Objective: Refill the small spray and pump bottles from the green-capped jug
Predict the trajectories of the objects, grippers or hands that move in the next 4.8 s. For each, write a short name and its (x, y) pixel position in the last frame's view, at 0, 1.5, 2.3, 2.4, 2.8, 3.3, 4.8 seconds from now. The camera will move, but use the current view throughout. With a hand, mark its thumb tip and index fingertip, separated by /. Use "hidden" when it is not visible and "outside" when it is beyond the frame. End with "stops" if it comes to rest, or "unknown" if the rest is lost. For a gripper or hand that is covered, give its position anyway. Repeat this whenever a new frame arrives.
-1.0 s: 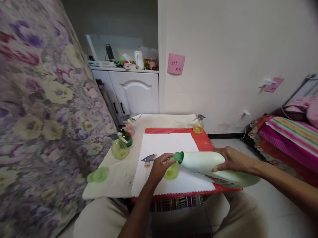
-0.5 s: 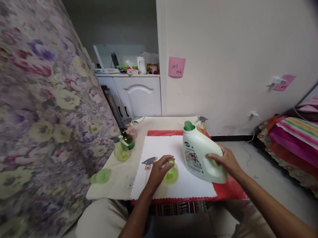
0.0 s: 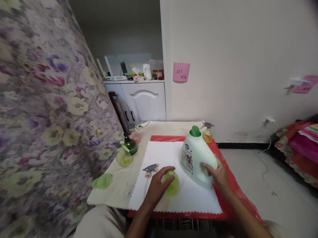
gray and pink trigger spray head: (151, 169) (151, 170) (148, 149) (151, 146) (159, 142) (167, 142) (173, 168)
left hand: (173, 177)/(175, 169) (149, 175)/(148, 177) (153, 156)/(149, 152) (155, 153)/(151, 148) (163, 150)/(156, 142) (170, 150)/(162, 142) (174, 175)/(171, 169)
right hand: (203, 163)/(206, 160) (176, 197)/(177, 176) (178, 195)/(176, 177) (178, 194)/(176, 177) (178, 194)/(176, 178) (179, 194)/(176, 178) (174, 199)/(174, 172)

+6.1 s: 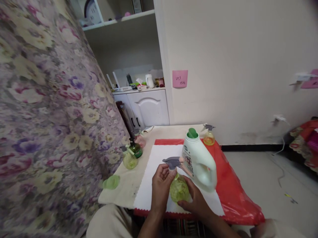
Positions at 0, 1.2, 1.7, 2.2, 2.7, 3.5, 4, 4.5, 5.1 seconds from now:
yellow-green translucent spray bottle: (179, 190) (180, 194) (180, 194) (179, 195) (179, 197) (180, 194) stops
gray and pink trigger spray head: (173, 162) (169, 166) (167, 165) (166, 165) (169, 163) (169, 163) (172, 165) (172, 165) (175, 167)
right hand: (179, 203)/(180, 178) (181, 204)/(180, 179) (181, 205)/(180, 180) (180, 207)/(179, 180) (185, 209)/(176, 182) (181, 207)/(178, 179) (183, 207)/(179, 179) (183, 207)/(179, 179) (185, 211)/(177, 181)

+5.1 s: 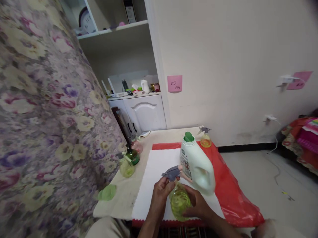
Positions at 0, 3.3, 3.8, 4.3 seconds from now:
yellow-green translucent spray bottle: (180, 202) (206, 141) (208, 143) (208, 145)
gray and pink trigger spray head: (172, 173) (206, 131) stops
right hand: (185, 218)/(176, 187) (203, 147)/(210, 140) (208, 153)/(212, 143) (242, 194)/(234, 183)

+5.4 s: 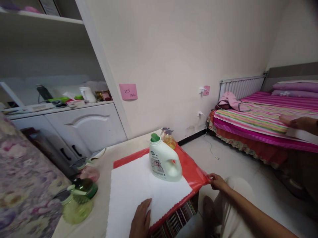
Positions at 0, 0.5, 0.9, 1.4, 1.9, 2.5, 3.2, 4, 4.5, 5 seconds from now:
left hand: (148, 211)/(151, 201) (156, 215)/(156, 201) (155, 217)/(156, 203) (155, 217)/(156, 203) (151, 224)/(149, 206) (138, 236)/(135, 217) (104, 235)/(105, 226) (119, 237)/(122, 227) outside/(122, 228) (131, 212)/(126, 202)
right hand: (205, 177)/(204, 175) (202, 179)/(201, 177) (202, 179)/(202, 177) (203, 182)/(200, 180) (182, 214)/(182, 219) (182, 208)/(178, 204) (181, 209)/(178, 205) (180, 207)/(177, 204) (162, 218)/(155, 212) (162, 224)/(150, 218)

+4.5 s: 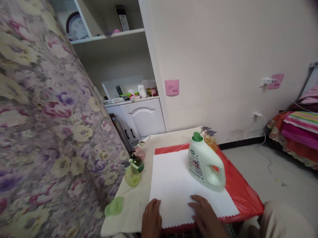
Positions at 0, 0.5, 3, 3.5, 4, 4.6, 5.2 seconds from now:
left hand: (156, 214)/(160, 201) (168, 193)/(164, 182) (170, 193)/(165, 182) (171, 193)/(165, 182) (171, 194)/(165, 183) (171, 195)/(165, 184) (165, 195)/(163, 186)

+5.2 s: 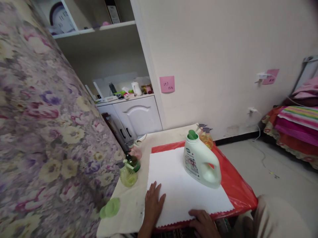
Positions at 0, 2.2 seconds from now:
left hand: (161, 194)/(160, 185) (133, 175)/(121, 173)
right hand: (199, 229)/(190, 226) (194, 224)/(190, 224)

